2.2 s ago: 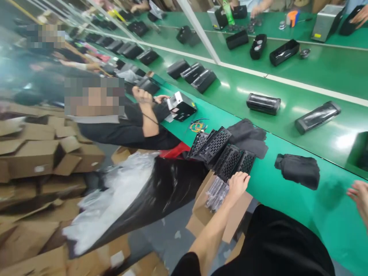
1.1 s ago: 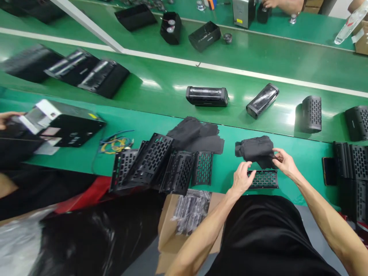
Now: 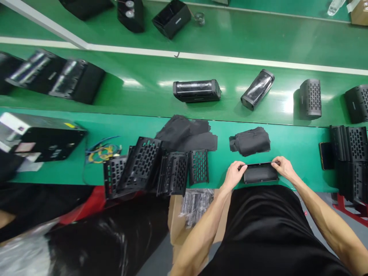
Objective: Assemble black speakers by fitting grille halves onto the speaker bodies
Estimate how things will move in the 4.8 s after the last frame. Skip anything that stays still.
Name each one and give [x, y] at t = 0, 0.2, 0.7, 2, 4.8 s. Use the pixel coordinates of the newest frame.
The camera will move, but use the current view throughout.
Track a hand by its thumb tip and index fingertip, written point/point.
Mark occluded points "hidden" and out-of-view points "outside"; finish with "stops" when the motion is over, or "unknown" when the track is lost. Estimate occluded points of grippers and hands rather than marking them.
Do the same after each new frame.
black perforated grille half: [260, 172] [262, 169] [265, 172] [265, 172] [242, 137]
black speaker body: [258, 89] [258, 89] [258, 89] [258, 89] [287, 119]
black fabric mesh sheet: [260, 174] [262, 169] [265, 174] [265, 174] [241, 137]
left hand: [247, 164]/[245, 167] [247, 161]/[246, 160] [247, 168]/[245, 161] [245, 170]/[246, 161] [223, 128]/[248, 124]
right hand: [272, 163]/[273, 163] [274, 159]/[275, 161] [278, 165]/[278, 162] [280, 162]/[278, 161] [294, 124]/[288, 110]

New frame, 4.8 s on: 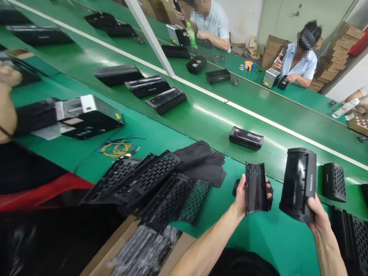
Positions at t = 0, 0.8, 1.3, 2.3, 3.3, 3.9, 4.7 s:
black perforated grille half: [256, 188] [265, 202] [273, 200] [283, 226] [270, 247] [266, 249] [276, 234]
black speaker body: [299, 185] [276, 200] [282, 196] [295, 213] [276, 234] [271, 238] [276, 233]
left hand: [244, 174]/[265, 178] [263, 190]/[279, 187] [261, 179]/[267, 173] [265, 214]/[269, 199] [256, 221]/[253, 198] unknown
right hand: [310, 196]/[302, 177] [273, 214]/[290, 183] [288, 221]/[301, 203] [277, 237]/[296, 205] [292, 255]/[293, 229] [284, 251]/[289, 228] [287, 256]/[289, 233]

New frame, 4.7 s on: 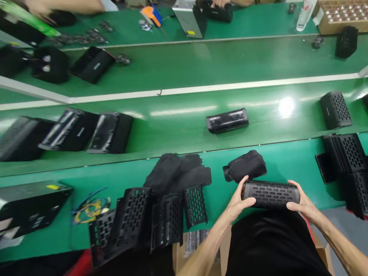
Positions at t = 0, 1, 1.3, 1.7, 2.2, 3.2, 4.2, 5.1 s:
black perforated grille half: [271, 195] [299, 134] [306, 117] stops
black speaker body: [271, 195] [297, 134] [305, 118] stops
black perforated grille half: [169, 219] [168, 220] [164, 221] [260, 194] [261, 203] [266, 198] [266, 204] [266, 204]
black fabric mesh sheet: hidden [253, 167] [250, 165] [255, 162] [269, 197] [266, 197] [266, 203] [266, 203]
left hand: [253, 199]/[247, 176] [181, 225]/[184, 221] [179, 225]/[182, 221] [268, 205]/[266, 207] [258, 198]/[258, 187] [250, 200]/[246, 191] [248, 202]/[245, 192] [246, 202]/[246, 191]
right hand: [287, 202]/[287, 181] [281, 152]/[285, 152] [262, 165]/[267, 165] [273, 163]/[276, 164] [270, 198]/[268, 186] [274, 186]/[274, 177] [280, 191]/[278, 182] [282, 192]/[280, 184]

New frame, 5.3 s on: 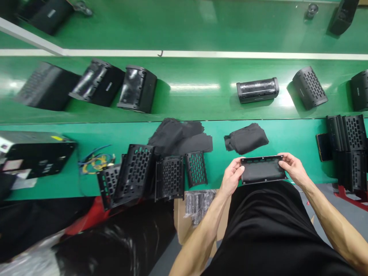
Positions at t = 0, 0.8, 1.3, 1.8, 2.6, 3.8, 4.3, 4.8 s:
black speaker body: [258, 90] [258, 90] [258, 90] [258, 90] [258, 90] [258, 90] [267, 78] [255, 66]
black perforated grille half: [263, 169] [263, 169] [262, 167] [260, 165] [261, 163] [254, 163] [228, 145] [221, 133]
black fabric mesh sheet: [263, 171] [263, 170] [262, 168] [260, 166] [261, 164] [254, 163] [228, 145] [221, 133]
left hand: [244, 166]/[245, 159] [244, 169]/[245, 157] [243, 168]/[243, 156] [243, 166]/[243, 154] [243, 164]/[243, 153] [245, 141]/[258, 150] [219, 131]/[239, 134] [202, 129]/[229, 122]
right hand: [278, 162]/[278, 156] [277, 163]/[278, 155] [278, 162]/[278, 155] [278, 160]/[275, 160] [274, 154]/[277, 158] [269, 142]/[271, 150] [275, 82]/[281, 84] [261, 67]/[266, 69]

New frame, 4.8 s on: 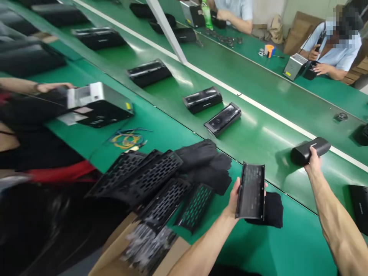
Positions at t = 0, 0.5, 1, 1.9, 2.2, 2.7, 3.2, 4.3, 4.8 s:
black speaker body: [311, 151] [298, 238] [295, 270] outside outside hidden hidden outside [324, 252]
black perforated grille half: [252, 192] hidden hidden hidden hidden hidden hidden outside [330, 256]
left hand: [239, 176]/[264, 184] [270, 204]/[292, 201] [277, 217]/[298, 209] [296, 223]/[295, 195] [294, 233]/[289, 177] [283, 247]/[290, 204] [283, 267]/[284, 210] [265, 243]/[258, 234] [230, 222]/[224, 223]
right hand: [310, 149]/[311, 150] [295, 220]/[308, 186] [295, 235]/[310, 198] [296, 259]/[341, 234] outside/[340, 248] outside outside/[303, 235] outside/[291, 268] [320, 246]/[313, 237]

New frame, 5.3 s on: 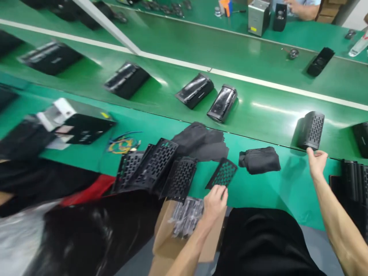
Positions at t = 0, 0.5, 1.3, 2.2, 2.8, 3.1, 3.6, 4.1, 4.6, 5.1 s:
black speaker body: [311, 153] [328, 142] stops
black perforated grille half: [313, 153] [331, 143] stops
black perforated grille half: [223, 175] [266, 194] [269, 196] [271, 195] [274, 198] [274, 200] [272, 191] stops
black fabric mesh sheet: [262, 160] [264, 160] [269, 194] [271, 196] [273, 200] [274, 201] [272, 192] stops
left hand: [225, 189]/[228, 190] [264, 207]/[260, 201] [260, 188]/[257, 186] [258, 185]/[254, 181] [258, 189]/[254, 182] [255, 190]/[253, 182] [255, 189]/[255, 183] [258, 190]/[257, 184] stops

